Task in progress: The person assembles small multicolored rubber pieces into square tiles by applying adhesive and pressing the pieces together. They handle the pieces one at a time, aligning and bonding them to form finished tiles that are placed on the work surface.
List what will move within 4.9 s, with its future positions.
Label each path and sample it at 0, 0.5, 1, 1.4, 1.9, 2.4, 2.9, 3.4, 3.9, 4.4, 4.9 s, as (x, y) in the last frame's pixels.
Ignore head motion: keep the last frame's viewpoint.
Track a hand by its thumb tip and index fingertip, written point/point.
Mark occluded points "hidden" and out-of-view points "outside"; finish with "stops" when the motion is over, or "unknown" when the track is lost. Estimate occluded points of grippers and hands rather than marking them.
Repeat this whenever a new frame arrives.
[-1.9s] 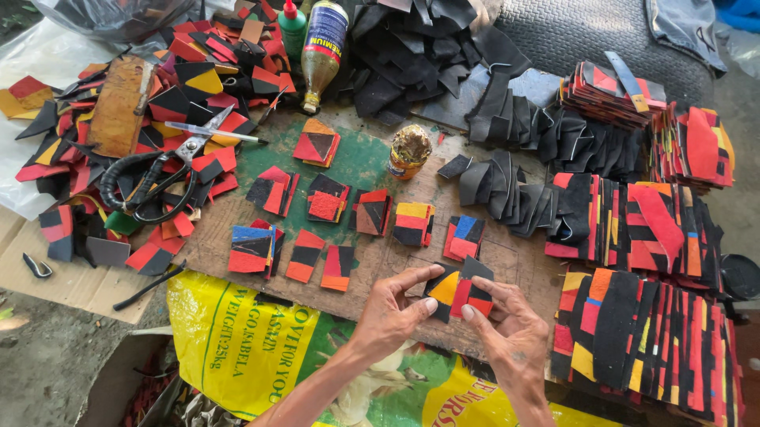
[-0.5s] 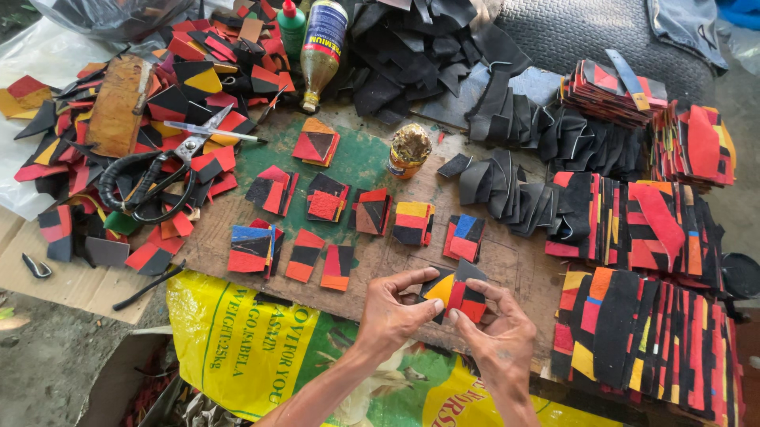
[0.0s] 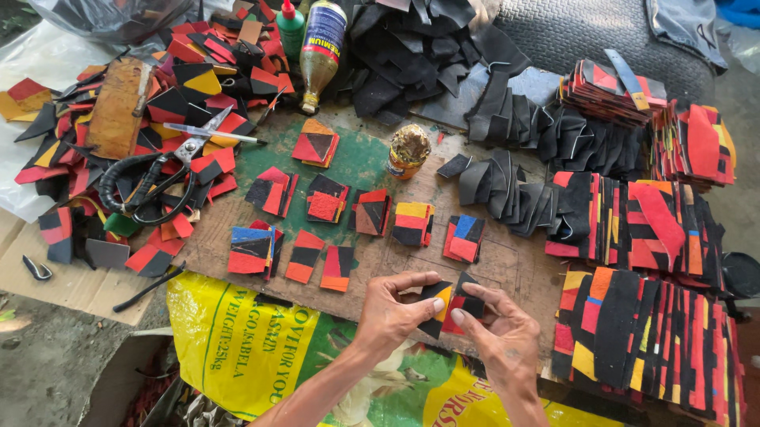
black rubber piece with yellow triangle: (437, 306) (438, 308) (435, 319) (437, 321) (434, 325) (435, 332) (433, 331) (433, 329) (431, 330) stops
red and black rubber piece: (464, 306) (464, 308) (463, 317) (466, 320) (464, 323) (464, 329) (462, 328) (464, 327) (459, 329) stops
left hand: (441, 304)/(440, 279) (442, 307)/(439, 281) (442, 306)/(439, 287) (421, 285)/(432, 278) (412, 286)/(429, 282) (406, 281)/(428, 289) (415, 294)/(430, 296) (400, 280)/(428, 293) (437, 319)/(434, 295) stops
right hand: (455, 315)/(465, 287) (454, 319)/(464, 291) (458, 315)/(464, 291) (462, 315)/(469, 293) (460, 319)/(472, 289) (464, 319)/(476, 284) (468, 317)/(478, 284) (486, 309)/(484, 282) (457, 324)/(478, 285) (453, 323)/(478, 291) (454, 325)/(465, 301)

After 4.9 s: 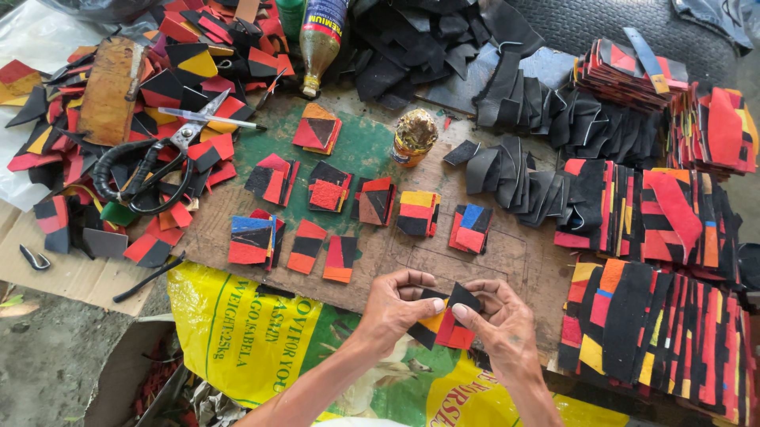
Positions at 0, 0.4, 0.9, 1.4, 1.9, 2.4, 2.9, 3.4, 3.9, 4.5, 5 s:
black rubber piece with yellow triangle: (430, 319) (430, 320) (434, 315) (436, 308) (432, 302) (426, 316) (425, 317) (428, 317) (425, 319) (423, 320) (430, 317)
red and black rubber piece: (458, 318) (459, 317) (463, 313) (468, 306) (461, 297) (456, 309) (454, 312) (457, 314) (456, 314) (452, 316) (459, 312)
left hand: (441, 304)/(434, 281) (442, 304)/(434, 283) (426, 278)/(437, 278) (392, 251)/(429, 267) (423, 294)/(430, 268) (435, 296)/(431, 272) (436, 298)/(429, 277) (405, 266)/(427, 278) (432, 295)/(430, 276) (435, 296)/(432, 281) (412, 267)/(428, 272)
right hand: (457, 311)/(468, 287) (455, 310)/(466, 288) (465, 302)/(467, 282) (484, 288)/(477, 264) (468, 301)/(459, 280) (454, 306)/(465, 282) (452, 307)/(465, 286) (453, 307)/(465, 285) (453, 308)/(463, 286) (450, 309)/(461, 288) (457, 305)/(470, 277)

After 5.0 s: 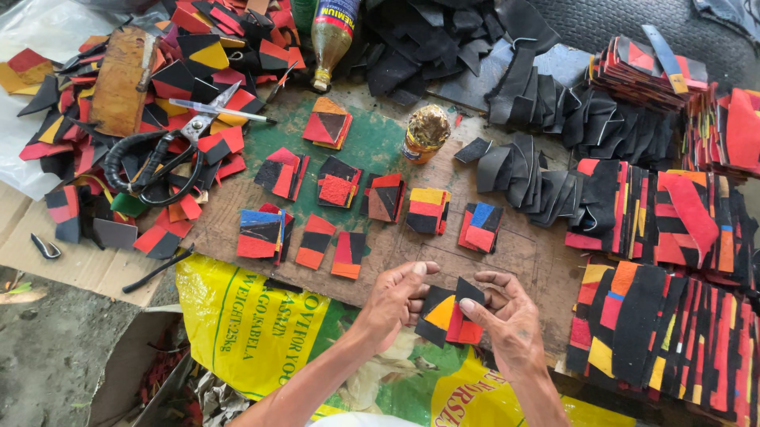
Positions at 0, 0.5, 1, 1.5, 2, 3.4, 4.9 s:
black rubber piece with yellow triangle: (437, 316) (436, 318) (434, 318) (437, 312) (434, 310) (440, 291) (426, 291)
red and black rubber piece: (467, 312) (464, 313) (462, 311) (466, 307) (461, 305) (469, 290) (453, 286)
left hand: (419, 266)/(436, 271) (435, 288)/(437, 274) (444, 299)/(440, 279) (449, 293)/(443, 277) (445, 290)/(438, 278) (384, 253)/(417, 261) (430, 279)/(425, 260)
right hand: (464, 305)/(478, 277) (463, 307)/(475, 280) (464, 306)/(472, 279) (465, 301)/(477, 283) (459, 297)/(472, 277) (470, 281)/(482, 253) (450, 284)/(467, 249)

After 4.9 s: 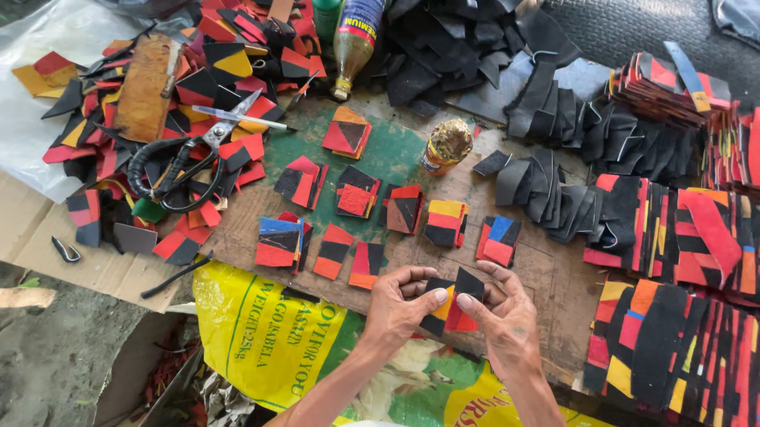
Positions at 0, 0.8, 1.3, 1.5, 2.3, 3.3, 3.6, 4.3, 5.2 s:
black rubber piece with yellow triangle: (438, 305) (446, 293) (447, 297) (446, 296) (436, 276) (454, 291) (455, 291) (454, 291) (447, 293)
red and black rubber piece: (465, 301) (479, 297) (476, 297) (476, 296) (505, 291) (486, 291) (487, 291) (485, 292) (475, 298)
left hand: (443, 294)/(438, 274) (433, 269)/(442, 268) (418, 267)/(436, 269) (430, 278)/(437, 272) (437, 291)/(439, 263) (448, 305)/(457, 275) (449, 306)/(457, 273) (447, 301)/(456, 272) (447, 303)/(453, 280)
right hand: (463, 300)/(480, 265) (479, 295)/(505, 264) (475, 296)/(496, 262) (474, 297)/(498, 260) (491, 300)/(517, 264) (472, 309)/(498, 263) (468, 311)/(502, 263) (472, 312)/(483, 277) (463, 315)/(474, 279)

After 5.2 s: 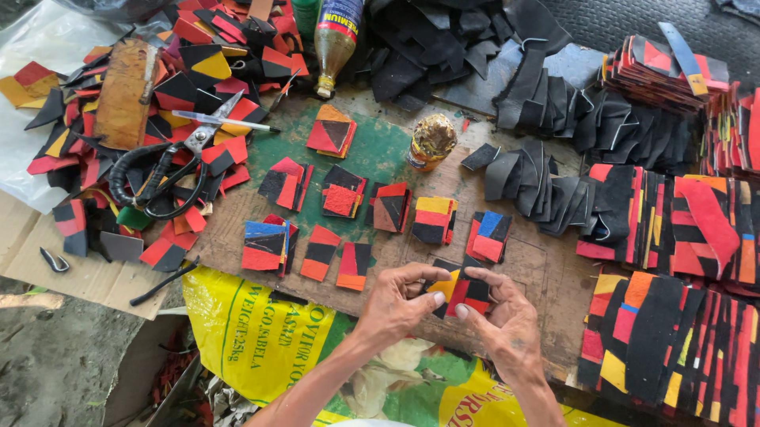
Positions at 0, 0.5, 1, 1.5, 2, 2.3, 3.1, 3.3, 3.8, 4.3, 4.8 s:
black rubber piece with yellow triangle: (442, 288) (441, 293) (442, 298) (440, 306) (437, 308) (436, 311) (434, 312) (436, 309) (442, 296) (446, 286) (467, 300)
red and black rubber piece: (471, 292) (470, 294) (469, 299) (467, 303) (465, 306) (464, 309) (463, 311) (464, 309) (469, 295) (476, 291) (494, 304)
left hand: (442, 298)/(448, 274) (445, 292)/(443, 271) (445, 299)/(444, 276) (448, 292)/(443, 275) (447, 295)/(441, 264) (447, 294)/(441, 271) (446, 296)/(438, 278) (448, 292)/(439, 272) (447, 292)/(440, 265) (447, 301)/(437, 272) (370, 265)/(367, 222)
right hand: (458, 310)/(470, 272) (460, 304)/(469, 277) (457, 309)/(467, 280) (463, 304)/(473, 281) (462, 304)/(476, 273) (463, 302)/(481, 274) (461, 304)/(480, 279) (460, 299)/(481, 274) (463, 302)/(480, 268) (467, 297)/(498, 265) (474, 305)/(498, 268)

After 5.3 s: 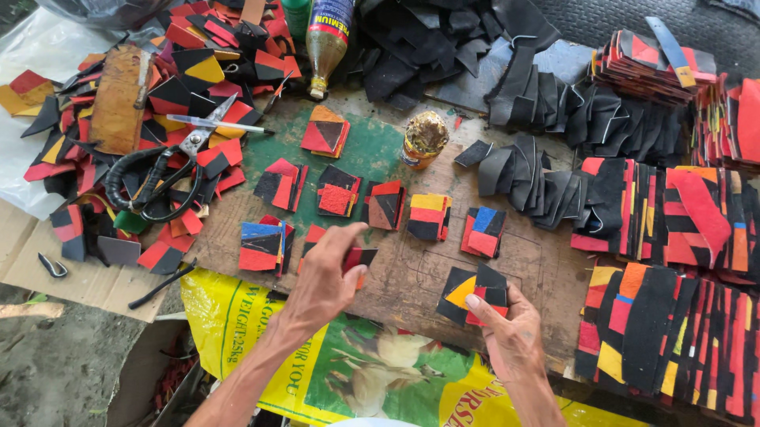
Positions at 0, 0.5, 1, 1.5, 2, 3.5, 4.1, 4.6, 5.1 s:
crimson, black and orange rubber piece: (359, 263) (414, 287) (419, 288) (422, 289) (422, 289) (427, 289) stops
left hand: (361, 268)/(363, 225) (419, 281)/(420, 268) (417, 289)/(426, 267) (420, 293)/(427, 268) (422, 293)/(427, 268) (403, 261)/(418, 254) (421, 286)/(425, 263) (427, 292)/(429, 258) (430, 294)/(431, 258)
right hand: (473, 302)/(483, 276) (473, 298)/(475, 276) (489, 290)/(480, 277) (488, 289)/(478, 274) (487, 289)/(478, 274) (475, 300)/(474, 278) (466, 299)/(468, 285) (458, 299)/(461, 286) (458, 301)/(461, 289)

